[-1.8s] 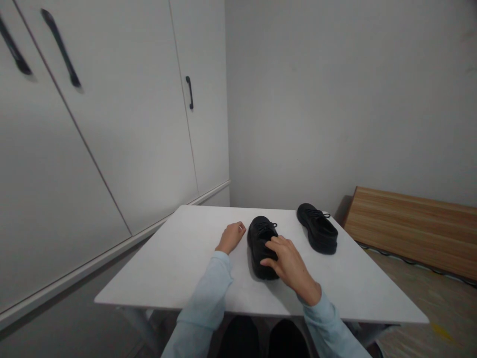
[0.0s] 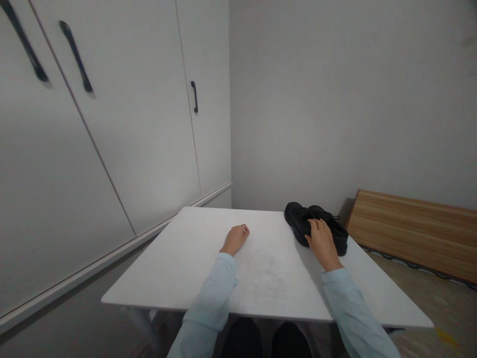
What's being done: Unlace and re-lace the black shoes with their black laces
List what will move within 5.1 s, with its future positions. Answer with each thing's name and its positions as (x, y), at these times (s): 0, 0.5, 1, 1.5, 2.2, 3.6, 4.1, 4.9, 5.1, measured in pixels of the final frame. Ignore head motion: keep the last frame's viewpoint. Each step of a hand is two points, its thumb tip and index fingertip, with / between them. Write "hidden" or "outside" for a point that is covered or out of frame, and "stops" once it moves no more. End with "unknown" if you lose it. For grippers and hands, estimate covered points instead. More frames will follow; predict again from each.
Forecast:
black shoe: (300, 224) (303, 225) (303, 225) (303, 225) (302, 225) (271, 241) (264, 247) stops
black shoelace: (300, 210) (302, 211) (302, 211) (302, 211) (302, 211) (276, 224) (268, 228) stops
left hand: (247, 232)/(249, 234) (248, 233)/(249, 235) (253, 240)/(253, 240) (252, 247)/(253, 243) (249, 245)/(252, 243) (249, 236)/(252, 235) (251, 233)/(254, 229) (257, 239)/(260, 228) (256, 240)/(259, 230)
right hand: (308, 233)/(306, 221) (254, 257)/(250, 256) (258, 259)/(253, 257) (282, 235)/(279, 226) (309, 235)/(310, 227) (271, 253)/(272, 254) (267, 260)/(262, 261) (269, 265)/(256, 251) (268, 266)/(255, 253)

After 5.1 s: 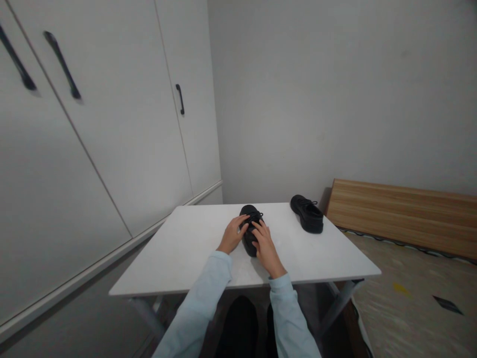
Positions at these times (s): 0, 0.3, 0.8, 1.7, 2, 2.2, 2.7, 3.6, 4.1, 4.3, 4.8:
black shoelace: (256, 216) (255, 216) (253, 218) (250, 220) (246, 220) (244, 221) (253, 215) (259, 211) (263, 224) (261, 221) (256, 217)
left hand: (247, 224)/(249, 217) (248, 224)/(249, 218) (247, 222)/(248, 223) (245, 223)/(246, 226) (236, 223)/(236, 227) (233, 222)/(232, 227) (246, 211)/(247, 209) (248, 224)/(255, 215) (251, 219)/(255, 218) stops
right hand: (258, 244)/(247, 234) (258, 244)/(248, 234) (257, 244)/(250, 235) (251, 242)/(251, 238) (251, 241)/(251, 237) (250, 241)/(250, 237) (263, 219)/(261, 218) (263, 203)/(264, 204) (270, 208)/(270, 209) (263, 213)/(263, 213) (258, 218)/(256, 217)

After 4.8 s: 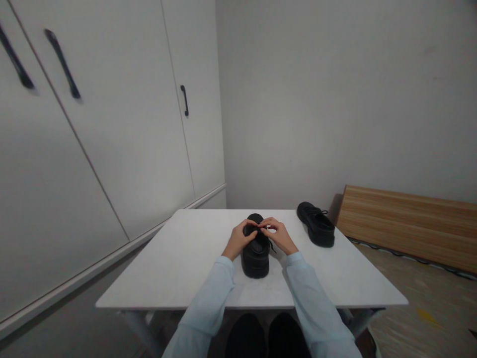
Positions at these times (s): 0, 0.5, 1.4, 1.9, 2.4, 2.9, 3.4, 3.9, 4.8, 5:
left hand: (256, 232)/(257, 226) (256, 232)/(256, 226) (257, 231)/(257, 228) (255, 230)/(255, 227) (251, 227)/(248, 225) (234, 219)/(231, 216) (238, 220)/(233, 215) (258, 232)/(258, 222) stops
right hand: (261, 229)/(259, 227) (262, 233)/(257, 230) (262, 229)/(259, 228) (264, 226)/(262, 225) (274, 219)/(274, 221) (281, 225)/(289, 220) (269, 224)/(268, 224) (263, 226)/(263, 227) stops

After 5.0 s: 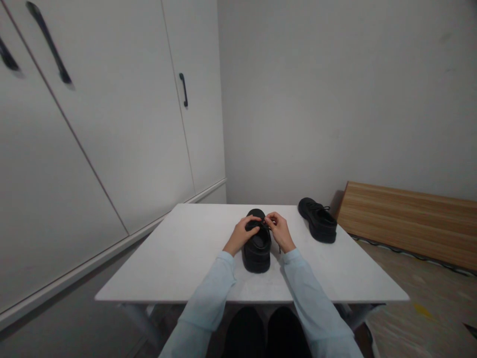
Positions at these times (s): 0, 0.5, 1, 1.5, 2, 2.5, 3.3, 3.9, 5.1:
left hand: (258, 229)/(260, 220) (259, 229)/(260, 220) (258, 228)/(260, 220) (258, 228)/(260, 220) (259, 228)/(260, 220) (258, 228)/(260, 220) (252, 218)/(255, 218) (256, 224)/(254, 224) (255, 220)/(253, 224)
right hand: (264, 218)/(265, 220) (268, 220)/(271, 215) (272, 220)/(274, 215) (273, 221)/(274, 216) (272, 223)/(269, 221) (269, 222)/(267, 220) (276, 225)/(274, 208) (262, 231)/(260, 217) (265, 234)/(259, 219)

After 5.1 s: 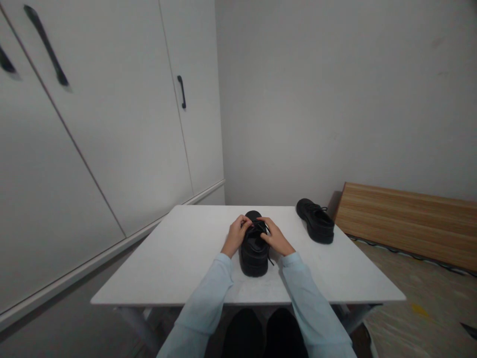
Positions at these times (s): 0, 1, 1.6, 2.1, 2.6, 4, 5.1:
left hand: (252, 221)/(250, 225) (247, 226)/(246, 222) (242, 225)/(245, 220) (243, 217)/(242, 216) (242, 217)/(243, 215) (249, 220)/(253, 219) (256, 230)/(255, 219)
right hand: (262, 235)/(256, 220) (263, 234)/(257, 220) (263, 235)/(257, 220) (263, 234)/(257, 220) (263, 235)/(257, 220) (262, 224)/(263, 225) (259, 214)/(260, 217)

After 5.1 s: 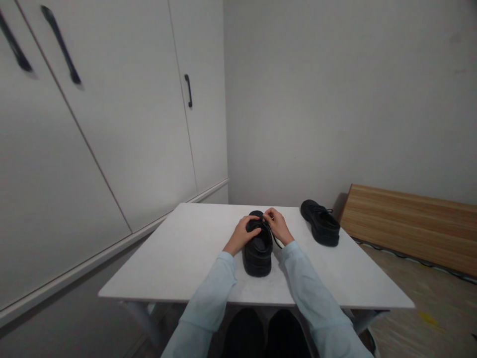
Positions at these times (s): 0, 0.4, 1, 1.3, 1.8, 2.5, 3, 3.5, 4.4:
left hand: (260, 230)/(259, 219) (259, 230)/(259, 220) (259, 229)/(259, 220) (259, 230)/(258, 220) (259, 230)/(258, 220) (259, 230)/(258, 220) (259, 230)/(258, 220) (259, 229)/(258, 219) (253, 222)/(252, 224)
right hand: (263, 214)/(265, 217) (267, 223)/(267, 215) (266, 220)/(269, 220) (268, 219)/(271, 224) (275, 212)/(276, 218) (272, 214)/(275, 218) (271, 221)/(275, 223) (278, 223)/(277, 216) (262, 235)/(261, 218)

